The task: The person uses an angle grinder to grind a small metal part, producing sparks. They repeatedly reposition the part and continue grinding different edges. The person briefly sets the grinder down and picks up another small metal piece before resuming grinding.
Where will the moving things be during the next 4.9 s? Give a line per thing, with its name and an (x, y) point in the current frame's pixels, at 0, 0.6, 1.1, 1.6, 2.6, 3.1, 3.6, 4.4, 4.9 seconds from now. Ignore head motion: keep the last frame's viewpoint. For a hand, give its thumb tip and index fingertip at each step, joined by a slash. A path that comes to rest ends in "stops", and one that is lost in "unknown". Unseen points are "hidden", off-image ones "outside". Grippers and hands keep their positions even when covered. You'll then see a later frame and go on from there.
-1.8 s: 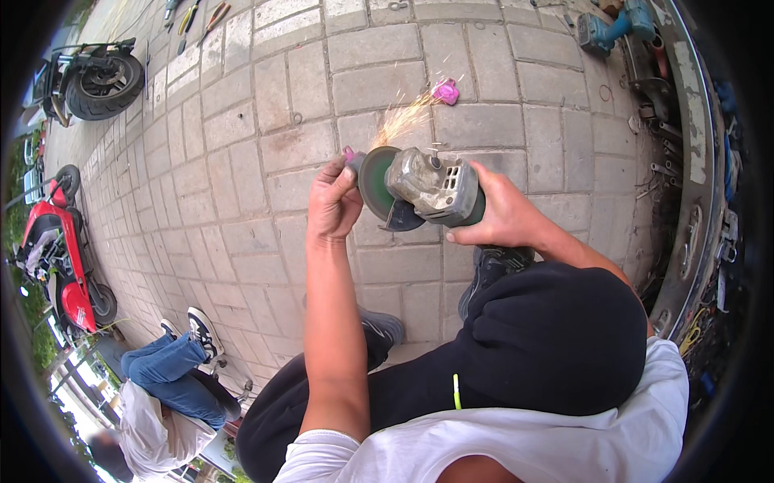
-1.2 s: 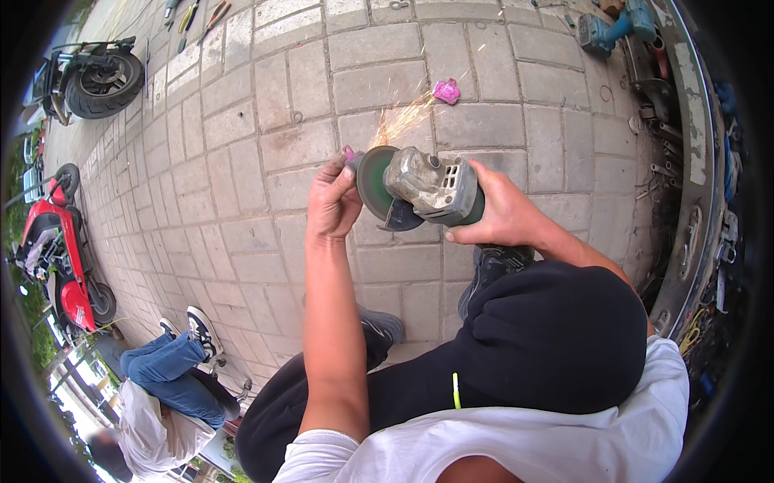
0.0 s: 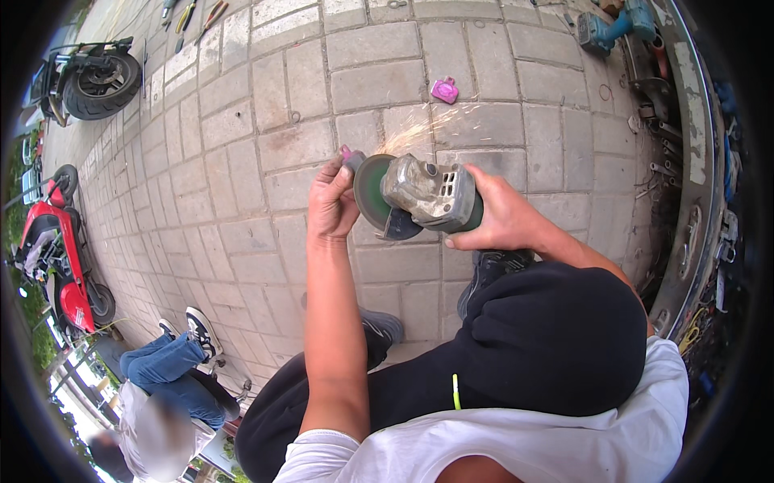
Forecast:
angle grinder: (429, 196) (433, 199) (432, 196) (432, 194) (432, 194) (430, 192) (429, 195) (430, 198) (446, 190)

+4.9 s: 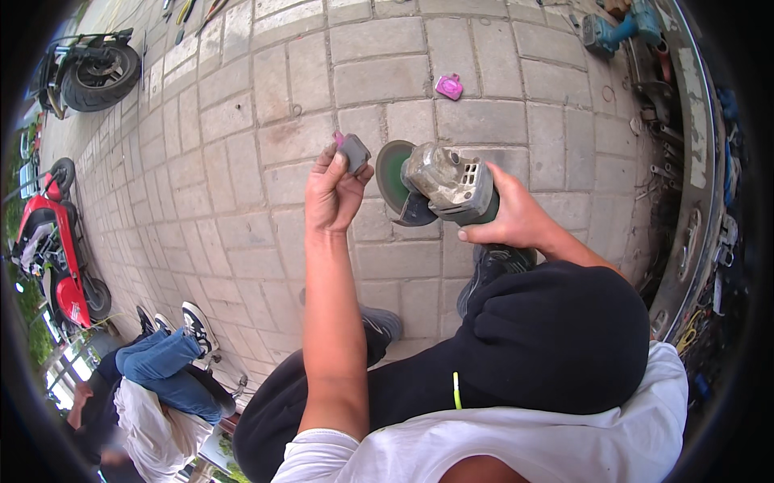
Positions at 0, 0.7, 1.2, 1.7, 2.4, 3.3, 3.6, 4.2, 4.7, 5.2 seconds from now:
angle grinder: (450, 186) (446, 185) (444, 183) (443, 184) (442, 183) (452, 178) (453, 178) (446, 179) (452, 168) (446, 171)
pink brake pad: (352, 152) (355, 153) (356, 155) (350, 156) (353, 157) (351, 160) (352, 159) (348, 161) (343, 138) (342, 142)
left hand: (338, 159)/(336, 142) (342, 161)/(339, 143) (345, 165)/(343, 145) (338, 164)/(336, 144) (348, 167)/(348, 147) (345, 166)/(343, 146) (339, 164)/(338, 145) (340, 166)/(338, 145) (331, 145)/(334, 132) (332, 151)/(329, 134)
right hand: (463, 235)/(464, 165) (460, 234)/(464, 165) (460, 234)/(462, 160) (460, 235)/(465, 160) (459, 232)/(462, 159) (468, 224)/(463, 159) (468, 226)/(459, 161) (466, 225)/(455, 162) (459, 215)/(458, 149) (453, 217)/(454, 148)

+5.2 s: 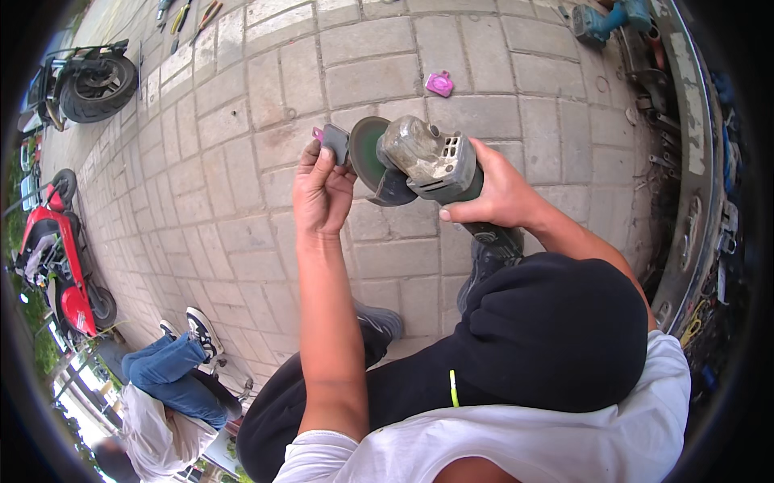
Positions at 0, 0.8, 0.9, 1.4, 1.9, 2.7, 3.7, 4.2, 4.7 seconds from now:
angle grinder: (437, 167) (465, 154) (473, 152) (476, 153) (466, 164) (426, 161) (433, 169) (441, 181) (509, 153)
pink brake pad: (334, 142) (340, 149) (347, 155) (345, 175) (347, 176) (350, 162) (349, 155) (346, 148) (349, 140)
left hand: (324, 152)/(320, 136) (330, 153)/(331, 141) (333, 157)/(335, 148) (346, 171)/(341, 172) (341, 179)/(340, 174) (352, 168)/(348, 162) (343, 163)/(340, 159) (338, 159)/(342, 154) (334, 150)/(320, 144)
right hand: (445, 212)/(444, 144) (462, 196)/(467, 137) (469, 192)/(474, 136) (473, 189)/(477, 139) (466, 203)/(470, 152) (444, 196)/(453, 145) (450, 210)/(456, 152) (451, 219)/(456, 158) (503, 183)/(518, 144)

